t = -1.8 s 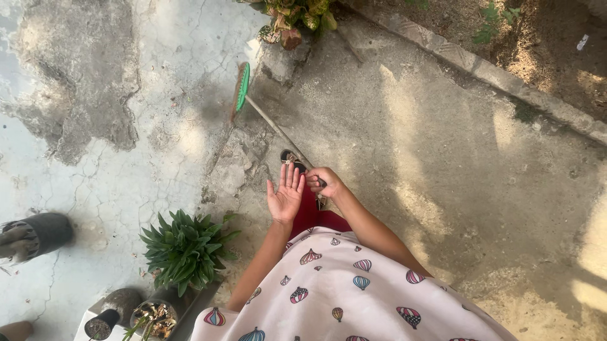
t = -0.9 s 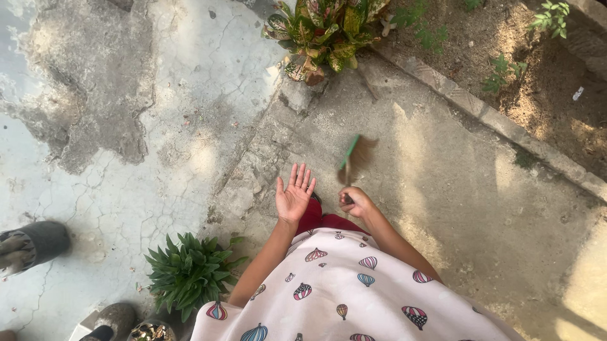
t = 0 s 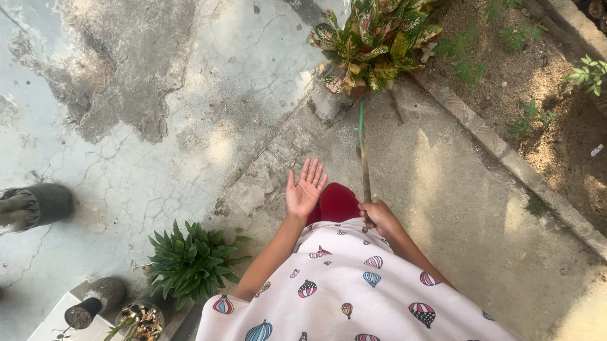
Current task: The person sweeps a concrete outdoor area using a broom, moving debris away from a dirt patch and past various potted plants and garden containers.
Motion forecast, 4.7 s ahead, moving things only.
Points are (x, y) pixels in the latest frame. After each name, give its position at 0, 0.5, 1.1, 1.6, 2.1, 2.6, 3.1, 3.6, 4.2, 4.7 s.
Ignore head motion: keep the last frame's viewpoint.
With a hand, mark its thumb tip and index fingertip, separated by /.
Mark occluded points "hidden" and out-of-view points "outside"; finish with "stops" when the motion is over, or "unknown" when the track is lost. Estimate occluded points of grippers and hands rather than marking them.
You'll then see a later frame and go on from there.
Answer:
broom with green head and wooden handle: (364, 163) (313, 112) (312, 28) (256, 45) (221, 69) (275, 180) (353, 206) (282, 116) (308, 188) (262, 90)
left hand: (290, 171)/(309, 158) (277, 170)/(294, 156) (270, 110)/(283, 91) (261, 103)/(265, 81) (259, 125)/(256, 103) (289, 186)/(274, 169) (340, 198)/(323, 185) (344, 182)/(329, 166) (326, 182)/(310, 167) (304, 166)/(287, 150)
right hand: (359, 204)/(362, 208) (312, 144)/(316, 143) (327, 97)/(330, 100) (293, 49)/(298, 50) (288, 76)/(289, 77) (323, 122)/(322, 124) (361, 167)/(361, 162) (334, 114)/(342, 112) (342, 144)/(341, 137) (317, 94)/(322, 93)

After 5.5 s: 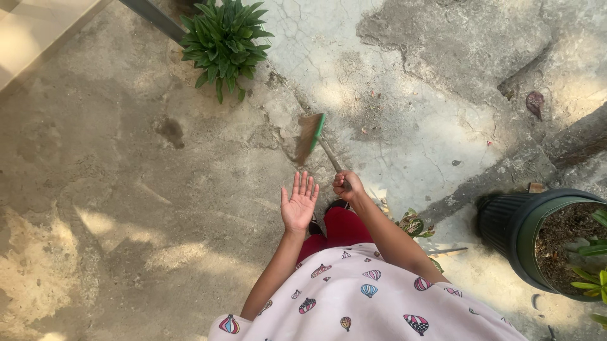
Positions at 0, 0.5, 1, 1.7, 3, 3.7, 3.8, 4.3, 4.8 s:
broom with green head and wooden handle: (327, 152) (334, 143) (414, 157) (467, 203) (452, 168) (515, 183) (523, 199) (563, 161) (592, 131)
left hand: (282, 187)/(297, 173) (298, 177)/(315, 165) (336, 170)/(356, 162) (409, 167)/(430, 173) (440, 122)/(455, 134) (474, 135)/(489, 150) (483, 133)/(497, 148) (534, 130)/(550, 142) (553, 130)/(567, 142)
right hand: (335, 174)/(343, 175) (341, 197)/(345, 197) (388, 194)/(389, 197) (408, 210)/(405, 212) (434, 160)/(438, 166) (459, 189)/(460, 193) (470, 196)/(468, 204) (532, 166)/(537, 174) (543, 175)/(545, 177)

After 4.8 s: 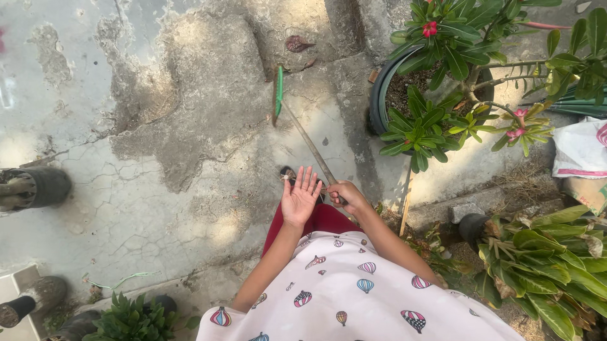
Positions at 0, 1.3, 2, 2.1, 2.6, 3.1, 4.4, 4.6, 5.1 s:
broom with green head and wooden handle: (303, 134) (325, 62) (231, 30) (221, 31) (194, 113) (277, 201) (263, 200) (278, 211) (192, 118)
left hand: (286, 179)/(302, 167) (248, 108)/(263, 94) (225, 119)/(232, 100) (222, 120)/(227, 101) (232, 151)/(223, 132) (260, 188)/(244, 176) (275, 199)/(257, 190) (278, 209)/(261, 201) (254, 196)/(239, 184)
right hand: (329, 190)/(331, 189) (318, 120)/(322, 121) (272, 56)/(271, 68) (263, 63)/(267, 71) (255, 111)/(259, 110) (292, 161)/(291, 159) (305, 144)/(301, 138) (291, 171)/(290, 168) (246, 139)/(248, 141)

